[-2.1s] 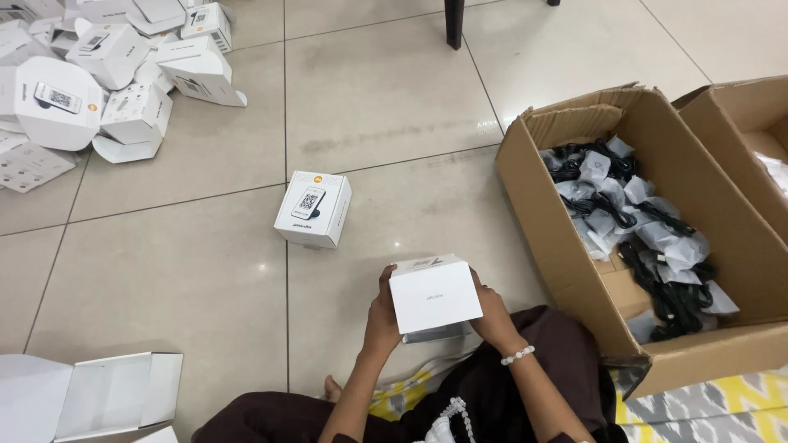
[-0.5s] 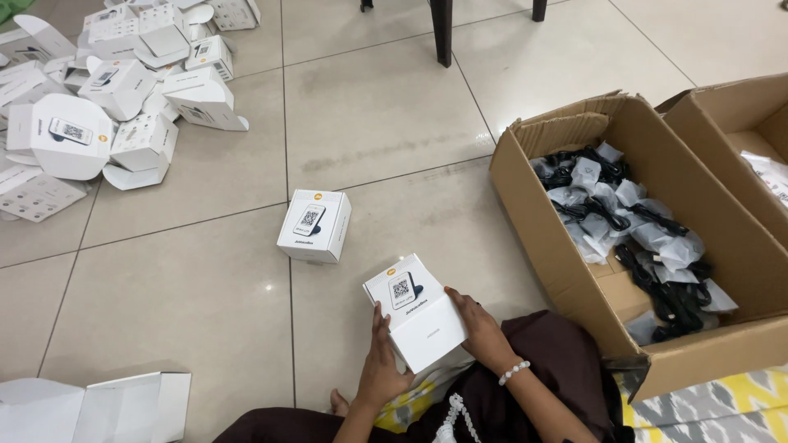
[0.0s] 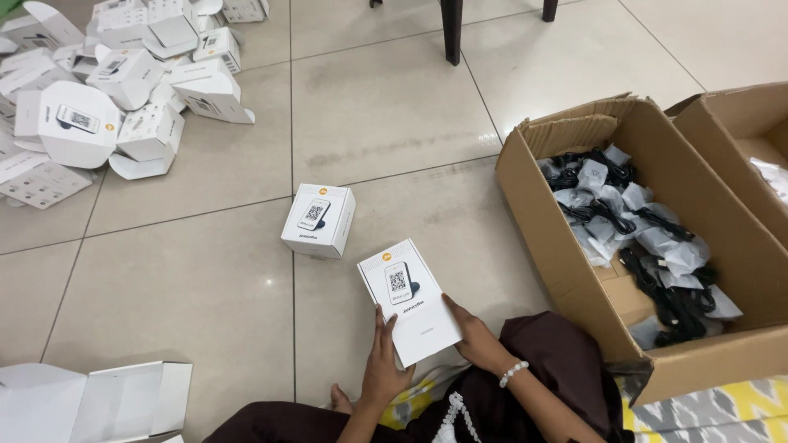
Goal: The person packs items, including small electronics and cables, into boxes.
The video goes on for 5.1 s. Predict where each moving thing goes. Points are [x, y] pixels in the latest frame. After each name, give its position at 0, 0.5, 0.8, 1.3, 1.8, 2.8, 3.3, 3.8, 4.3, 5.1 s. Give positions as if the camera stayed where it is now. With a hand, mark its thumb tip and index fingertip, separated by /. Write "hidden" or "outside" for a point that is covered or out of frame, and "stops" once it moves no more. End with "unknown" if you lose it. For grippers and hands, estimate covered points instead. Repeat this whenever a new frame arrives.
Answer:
white product box with QR picture: [409, 303] [408, 310] [411, 302] [413, 296] [415, 314] [749, 378] outside hidden hidden hidden
white product box with QR picture: [319, 220] [319, 220] [319, 220] [319, 220] [319, 220] [319, 220] [319, 220] [332, 213] [338, 208] [363, 223]
left hand: [413, 359]/[393, 312] [376, 301]/[376, 291] [379, 304]/[375, 283] [395, 309]/[371, 285] [396, 316]/[375, 290] [711, 404]/[680, 327] outside/[716, 439] [322, 225]/[302, 216] [343, 256]/[336, 245] [349, 253]/[343, 249]
right hand: [461, 338]/[446, 290] [440, 294]/[443, 286] [445, 287]/[438, 269] [436, 314]/[439, 262] [444, 312]/[440, 289] outside outside [393, 262]/[398, 223] [351, 274]/[366, 234] [386, 235]/[397, 222]

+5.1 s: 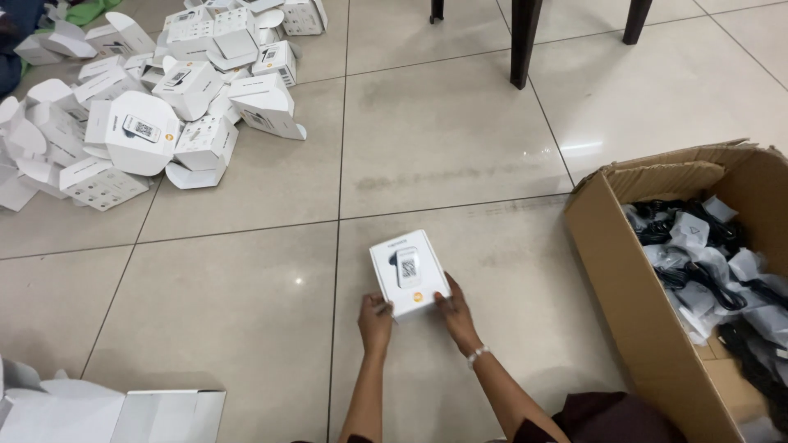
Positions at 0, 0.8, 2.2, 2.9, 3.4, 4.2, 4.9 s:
white product box with QR picture: [409, 273] [461, 362] [460, 371] [475, 376] [479, 375] [479, 375] [486, 370]
white cardboard insert: hidden hidden hidden [479, 376] [506, 411] [405, 411] [393, 423]
left hand: [391, 302]/[384, 296] [426, 375]/[422, 355] [430, 375]/[400, 341] [439, 387]/[424, 358] [509, 442]/[497, 368] [405, 429]/[380, 372] [469, 429]/[441, 363]
right hand: [435, 292]/[446, 273] [490, 386]/[506, 380] [493, 391]/[484, 395] [486, 327]/[529, 282] [539, 376]/[530, 358] [498, 434]/[496, 416] [639, 348]/[641, 336]

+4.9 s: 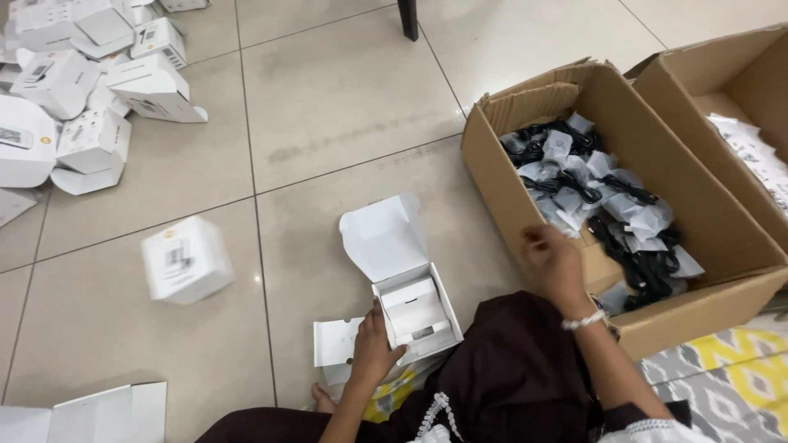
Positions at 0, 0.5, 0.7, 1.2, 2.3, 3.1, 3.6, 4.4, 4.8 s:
white product box with QR picture: [410, 293] [439, 283] [438, 281] [394, 277] stops
coiled black cable: [605, 237] [597, 243] [585, 240] [512, 218] [409, 319] [402, 302] [398, 307] stops
plastic-wrapped power adapter: hidden hidden hidden hidden hidden [557, 218] [508, 242] [404, 348] [420, 316]
left hand: [408, 350]/[376, 300] [411, 352]/[390, 309] [418, 350]/[412, 328] [401, 353]/[388, 348] [411, 338]/[403, 314] [441, 308]/[442, 289] [468, 280]/[469, 244] [396, 320]/[399, 336] [407, 326]/[417, 310]
right hand: [526, 244]/[526, 234] [592, 263]/[607, 235] [569, 246]/[586, 240] [512, 238]/[517, 217] [425, 311]/[421, 307] [565, 204]/[581, 214] [523, 254]/[518, 248] [408, 370]/[402, 347] [431, 320]/[439, 303]

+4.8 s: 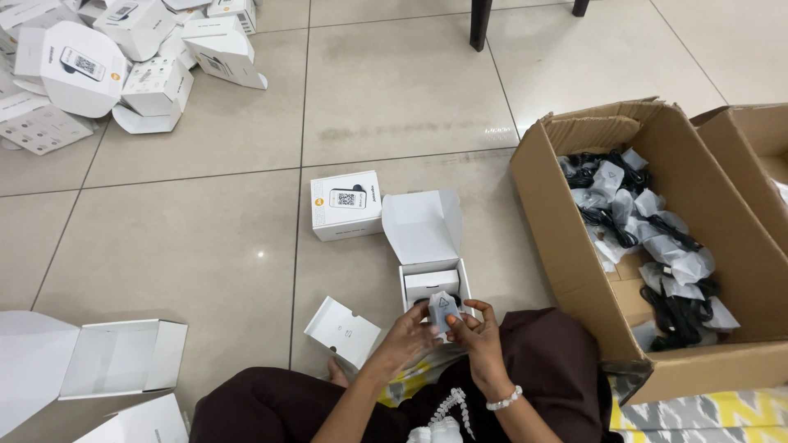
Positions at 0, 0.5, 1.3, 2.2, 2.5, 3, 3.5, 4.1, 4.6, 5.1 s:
white cardboard insert: [342, 332] [342, 332] [342, 332] [338, 329] [331, 333] [419, 285] [433, 288] [428, 294] stops
plastic-wrapped power adapter: [442, 313] [444, 311] [428, 296] [431, 292] [431, 292] hidden hidden hidden hidden hidden
left hand: [431, 319]/[440, 307] [441, 312]/[428, 295] [406, 309]/[409, 309] [307, 337]/[329, 288] [301, 340]/[322, 296] [388, 315]/[379, 256] [405, 312]/[404, 261] [416, 308]/[401, 239] [412, 271]/[352, 239] [401, 282]/[396, 273]
right hand: [452, 319]/[462, 304] [445, 332]/[443, 308] [439, 308]/[433, 290] [364, 363]/[358, 310] [355, 375]/[357, 309] [457, 308]/[450, 247] [469, 305]/[457, 259] [449, 327]/[444, 256] [458, 238]/[490, 224] [451, 273]/[463, 240]

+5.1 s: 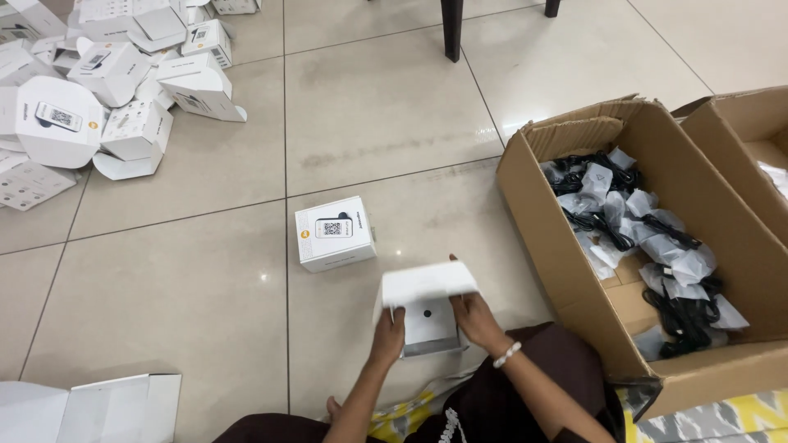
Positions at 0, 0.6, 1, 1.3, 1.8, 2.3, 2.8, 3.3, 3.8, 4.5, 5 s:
white product box with QR picture: [426, 305] [428, 314] [429, 321] [438, 322] [423, 310] [421, 309] [424, 316] [423, 319] [426, 325] outside outside
left hand: [401, 308]/[395, 298] [410, 319]/[402, 297] [420, 335]/[396, 298] [415, 374]/[365, 307] [404, 350]/[396, 311] [389, 312]/[382, 294] [392, 303]/[399, 316] [390, 308]/[390, 297] [408, 334]/[386, 309] outside/[760, 416] outside/[683, 432]
right hand: [449, 296]/[457, 261] [458, 320]/[454, 295] [451, 334]/[456, 304] [486, 360]/[509, 282] [456, 358]/[442, 298] [457, 301]/[458, 270] [457, 306]/[461, 284] [458, 316]/[455, 278] [463, 324]/[460, 292] outside outside

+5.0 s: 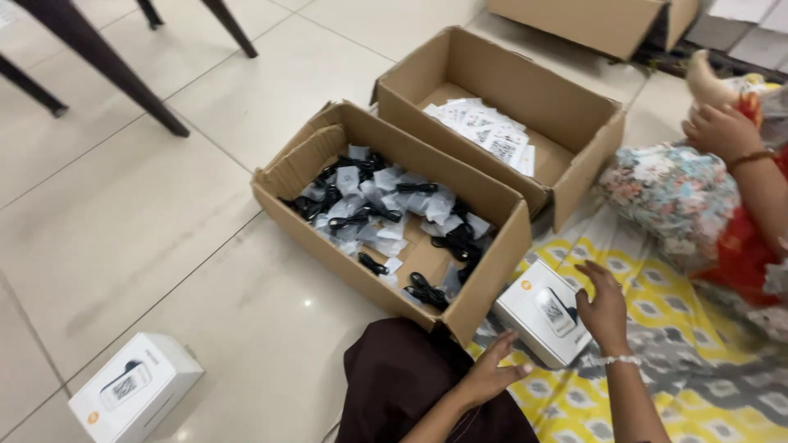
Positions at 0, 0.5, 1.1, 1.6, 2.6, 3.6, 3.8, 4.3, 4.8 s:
white product box with QR picture: [545, 314] [522, 301] [522, 301] [522, 301] hidden hidden hidden hidden hidden
white product box with QR picture: [133, 388] [153, 370] [232, 392] [272, 410] [247, 401] [255, 399] stops
white cardboard insert: hidden hidden hidden hidden [259, 421] outside outside outside outside
left hand: [524, 356]/[509, 326] [138, 411]/[106, 426] [213, 429]/[190, 439] outside/[220, 440] [258, 440]/[223, 422] outside outside [287, 434]/[255, 416] [337, 335]/[320, 312]
right hand: [577, 299]/[567, 271] [239, 341]/[229, 323] [269, 387]/[276, 397] [301, 433]/[344, 391] [242, 366]/[238, 351] [313, 395]/[273, 370] [324, 415]/[314, 407] [312, 400]/[313, 402] [349, 283]/[344, 276]

